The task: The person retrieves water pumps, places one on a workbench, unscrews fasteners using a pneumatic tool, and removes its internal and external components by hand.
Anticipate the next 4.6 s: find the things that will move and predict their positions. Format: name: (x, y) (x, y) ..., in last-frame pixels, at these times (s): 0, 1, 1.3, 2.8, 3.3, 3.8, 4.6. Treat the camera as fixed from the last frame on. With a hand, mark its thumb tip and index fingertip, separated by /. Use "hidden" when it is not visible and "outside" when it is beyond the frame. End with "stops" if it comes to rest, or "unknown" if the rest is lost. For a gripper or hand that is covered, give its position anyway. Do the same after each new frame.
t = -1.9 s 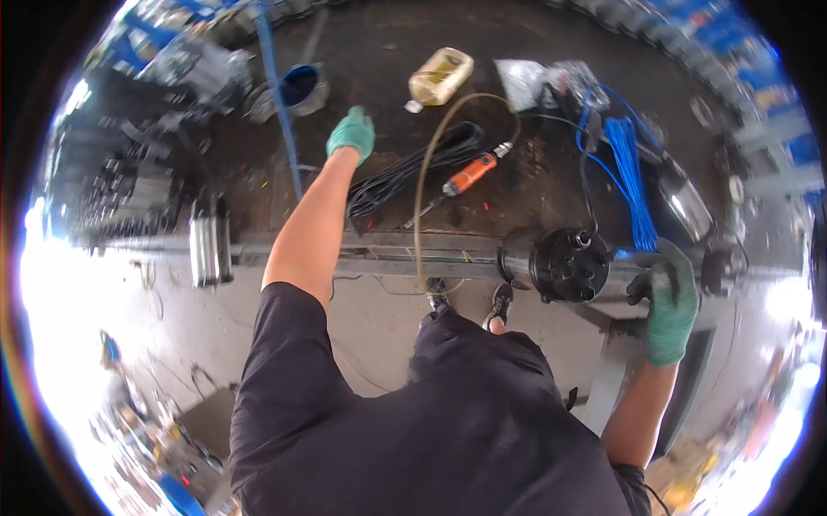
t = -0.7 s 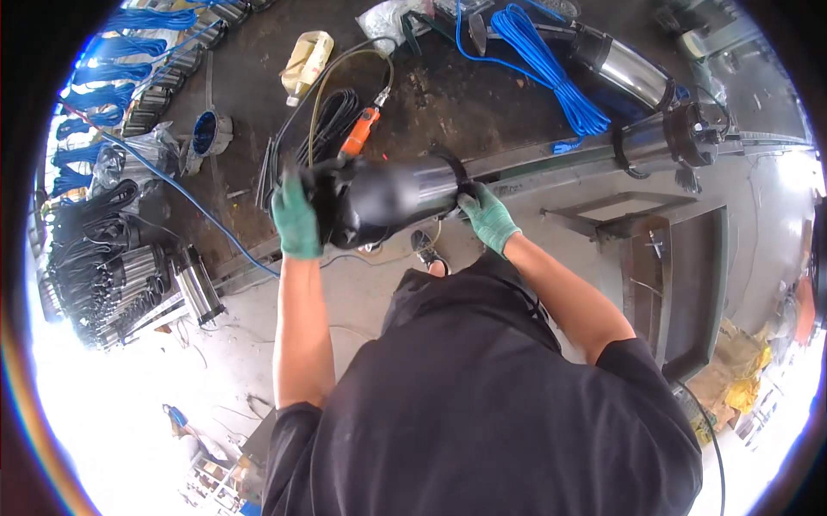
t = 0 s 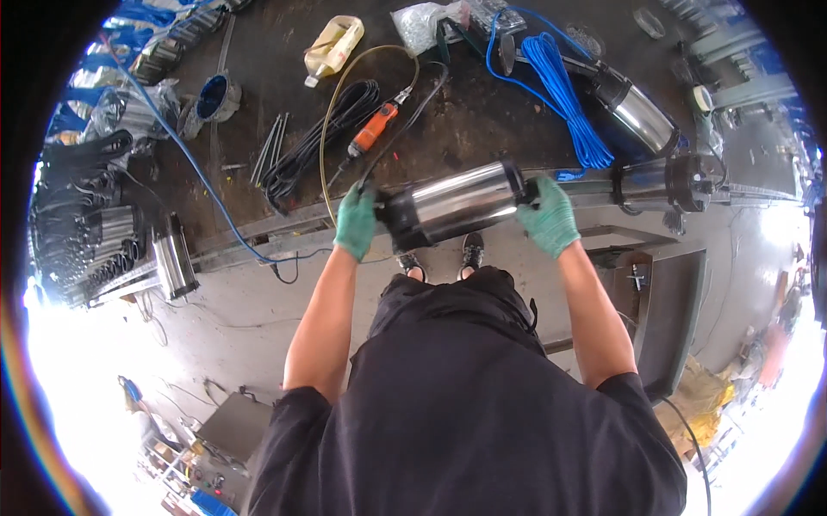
black and steel water pump: (450, 204) (439, 188) (438, 180) (431, 211) (365, 227) (389, 214) (381, 216)
triangular metal cover plate: hidden hidden (490, 144) (463, 194) (360, 222) (383, 213) (375, 216)
small silver screw: hidden hidden hidden (438, 169) (333, 200) (355, 189) (346, 194)
small silver screw: hidden hidden hidden hidden (359, 255) (380, 249) (373, 252)
left hand: (370, 191)/(378, 187) (385, 170)/(391, 166) (378, 169)/(387, 164) (373, 220)/(375, 205) (341, 234)/(353, 182) (365, 207)/(372, 170) (321, 190)/(352, 167)
right hand: (521, 201)/(526, 190) (497, 194)/(500, 162) (503, 204)/(496, 166) (475, 250)/(459, 230) (409, 252)/(399, 245) (427, 205)/(436, 182) (424, 205)/(432, 159)

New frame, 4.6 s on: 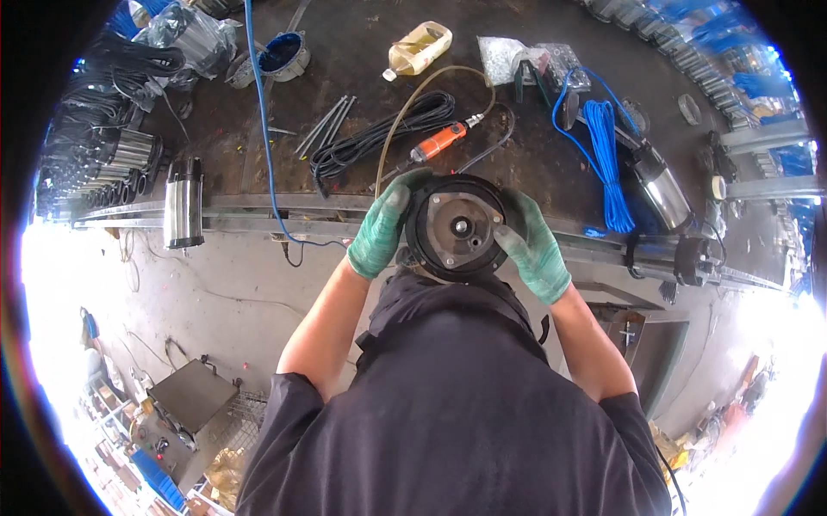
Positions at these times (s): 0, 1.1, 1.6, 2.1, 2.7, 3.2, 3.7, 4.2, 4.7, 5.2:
orange pneumatic driver: (439, 141) (409, 58) (401, 63) (404, 79) (469, 97) (509, 106) (520, 138) (484, 120) (514, 141) (501, 145)
long steel socket bit: (389, 173) (424, 154) (475, 117) (537, 176) (501, 147) (446, 110) (446, 110) hidden hidden hidden
thin screwdriver bit: (282, 130) (282, 130) (282, 130) (282, 130) (282, 130) (285, 133) (244, 154) (399, 243) (414, 253) (434, 269)
left hand: (403, 187)/(429, 173) (421, 71)/(425, 73) (429, 67)/(435, 61) (429, 96)/(428, 91) (458, 141)/(443, 108) (273, 139)/(283, 125) (252, 165)/(250, 161) (395, 268)/(389, 256) (413, 276)/(409, 266) (429, 276)/(432, 260)
right hand: (497, 231)/(508, 191) (485, 129)/(479, 122) (466, 120)/(462, 122) (535, 182)/(534, 177) (452, 80)/(444, 73) (515, 59)/(478, 61) (498, 106)/(488, 77) (441, 99)/(434, 65) (480, 115)/(482, 87) (467, 108)/(462, 83)

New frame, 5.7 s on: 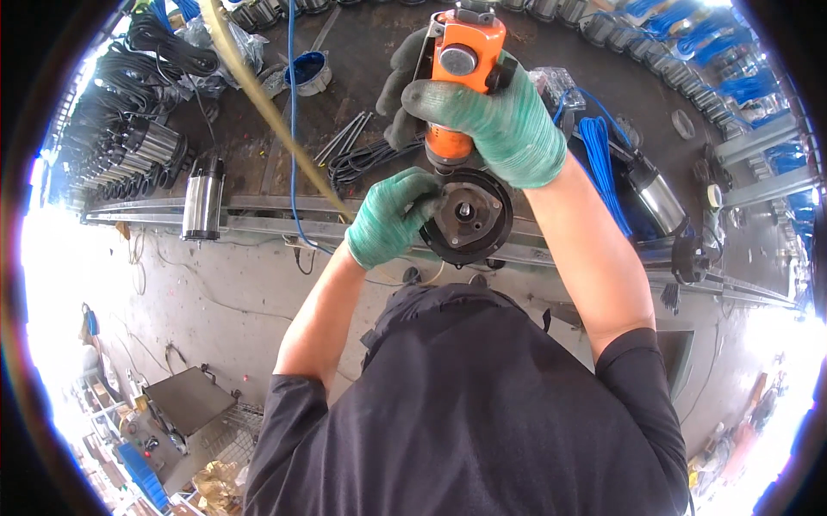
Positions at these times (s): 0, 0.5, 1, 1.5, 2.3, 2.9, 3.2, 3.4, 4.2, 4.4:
orange pneumatic driver: (456, 90) (458, 79) (460, 101) (507, 67) (489, 84) (465, 91) (457, 86) (452, 91) (446, 103) (446, 107)
thin screwdriver bit: (443, 203) (448, 178) (451, 171) (455, 164) (440, 189) (428, 190) hidden hidden hidden hidden
left hand: (436, 203)/(437, 191) (446, 199)/(446, 187) (447, 198)/(448, 184) (454, 176)/(459, 175) (432, 165)/(441, 187) (423, 179)/(446, 173) (443, 180)/(455, 149) (443, 177)/(450, 153) (445, 180)/(451, 166) (444, 182)/(450, 168)
right hand: (410, 106)/(410, 73) (417, 81)/(411, 58) (418, 113)/(414, 89) (488, 33)/(480, 36) (472, 52)/(464, 54) (442, 66)/(434, 65) (420, 86)/(416, 61) (409, 104)/(408, 70) (404, 129)/(403, 93) (402, 134)/(401, 94)

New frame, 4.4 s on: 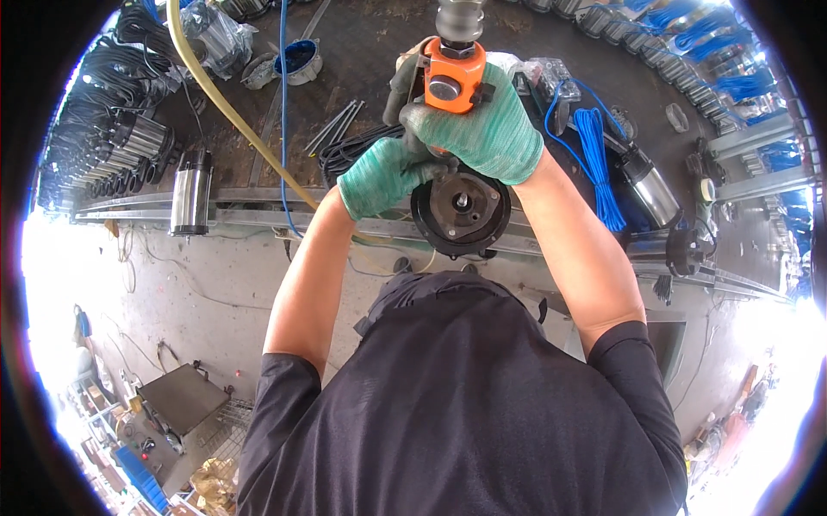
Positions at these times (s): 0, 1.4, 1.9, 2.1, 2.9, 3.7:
orange pneumatic driver: (450, 94) (569, 116) (546, 110) (538, 107) (579, 62) (548, 32)
left hand: (441, 172)/(447, 157) (505, 196)/(508, 179) (494, 196)/(506, 180) (490, 196)/(500, 182) (480, 167)/(495, 137) (482, 117)/(504, 85)
right hand: (403, 121)/(402, 79) (513, 130)/(517, 80) (504, 123)/(501, 99) (494, 121)/(492, 96) (559, 25)/(560, 20) (521, 15)/(537, 3)

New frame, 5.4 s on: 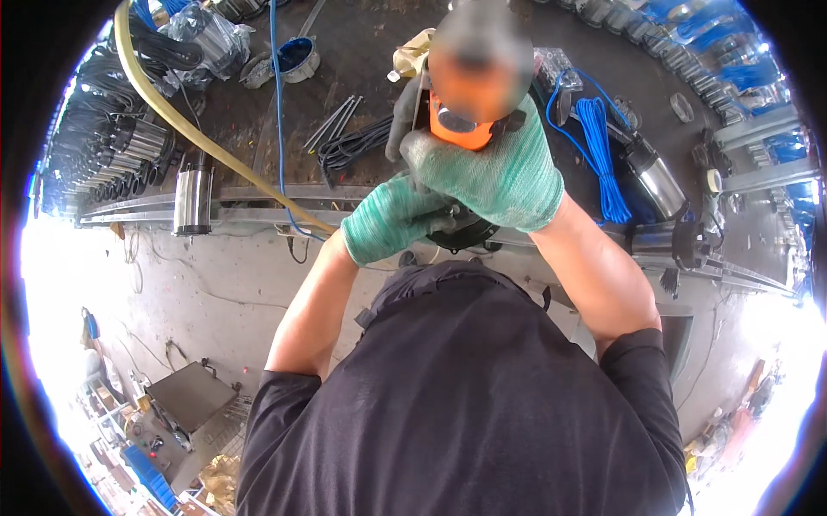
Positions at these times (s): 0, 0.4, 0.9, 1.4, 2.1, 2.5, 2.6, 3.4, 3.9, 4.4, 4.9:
orange pneumatic driver: (465, 110) (511, 25) (482, 36) (513, 108) (527, 123) (532, 127) (535, 124) stops
thin screwdriver bit: hidden (461, 122) hidden hidden hidden hidden hidden (582, 166) stops
left hand: (449, 228)/(460, 200) (450, 151)/(458, 114) (467, 138)/(474, 128) (412, 141)/(412, 122) (390, 161)/(393, 147) (409, 167)/(416, 153) (427, 161)/(432, 140) (442, 148)/(444, 137) (472, 149)/(472, 146) (460, 150)/(457, 139) (378, 175)/(378, 165)
right hand: (407, 157)/(398, 106) outside (461, 50)/(465, 34) (510, 115)/(508, 98) (516, 127)/(531, 113) (526, 137)/(537, 123) (527, 134)/(538, 121) (507, 122)/(504, 120) (506, 137)/(503, 130) (486, 145)/(488, 135) (487, 149)/(486, 139)

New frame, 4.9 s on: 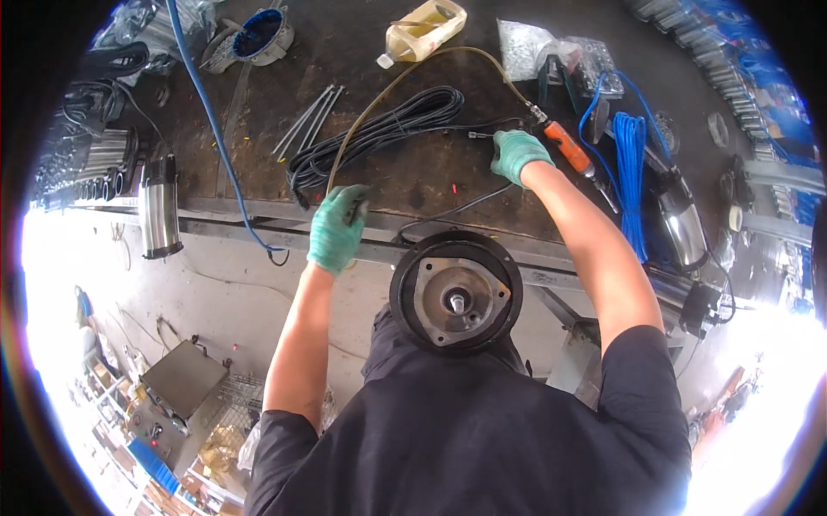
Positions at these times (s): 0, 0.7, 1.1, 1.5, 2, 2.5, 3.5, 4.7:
triangular metal cover plate: (457, 301) (457, 301) (457, 301) (457, 301) (457, 301) (465, 303) (463, 294) (588, 238)
left hand: (363, 203)/(363, 189) (328, 132)/(307, 109) (321, 134)/(313, 123) (324, 135)/(320, 130) (318, 129)/(313, 118) (445, 335)/(466, 253) (443, 329)/(463, 241) (453, 294)/(454, 234)
right hand: (500, 163)/(500, 148) (495, 156)/(500, 145) (504, 150)/(504, 141) (512, 166)/(509, 153) (561, 197)/(562, 189) (545, 228)/(546, 210) (493, 276)/(499, 273) (579, 257)/(604, 211)

